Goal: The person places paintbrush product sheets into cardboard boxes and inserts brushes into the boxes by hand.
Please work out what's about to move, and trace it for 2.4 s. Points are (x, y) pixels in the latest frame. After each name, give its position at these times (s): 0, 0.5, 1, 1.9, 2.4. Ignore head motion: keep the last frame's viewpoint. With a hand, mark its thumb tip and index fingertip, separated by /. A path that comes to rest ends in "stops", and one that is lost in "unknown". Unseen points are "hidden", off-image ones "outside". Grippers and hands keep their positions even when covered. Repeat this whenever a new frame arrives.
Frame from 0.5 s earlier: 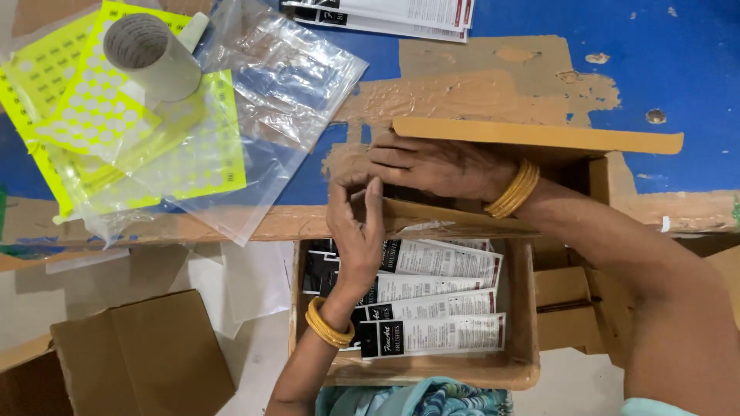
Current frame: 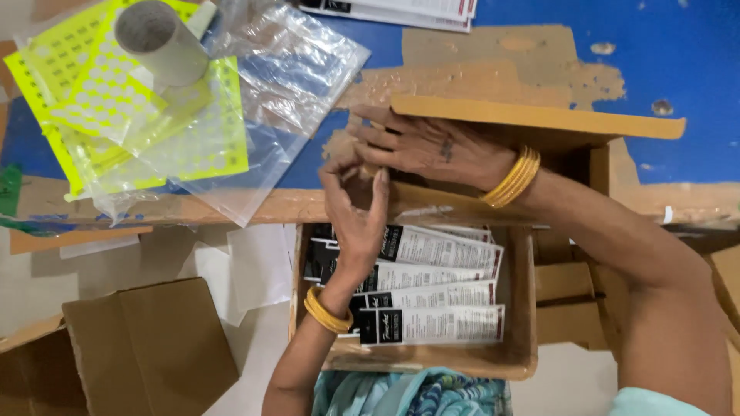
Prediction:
large open brown cardboard box: (121, 356) (121, 356) (121, 356) (127, 375) (190, 390)
black and white paintbrush product sheet: (437, 251) (437, 251) (437, 251) (382, 254) (391, 272)
left hand: (381, 173)/(360, 162) (389, 201)/(380, 174) (369, 311)/(353, 270) (179, 410)/outside outside

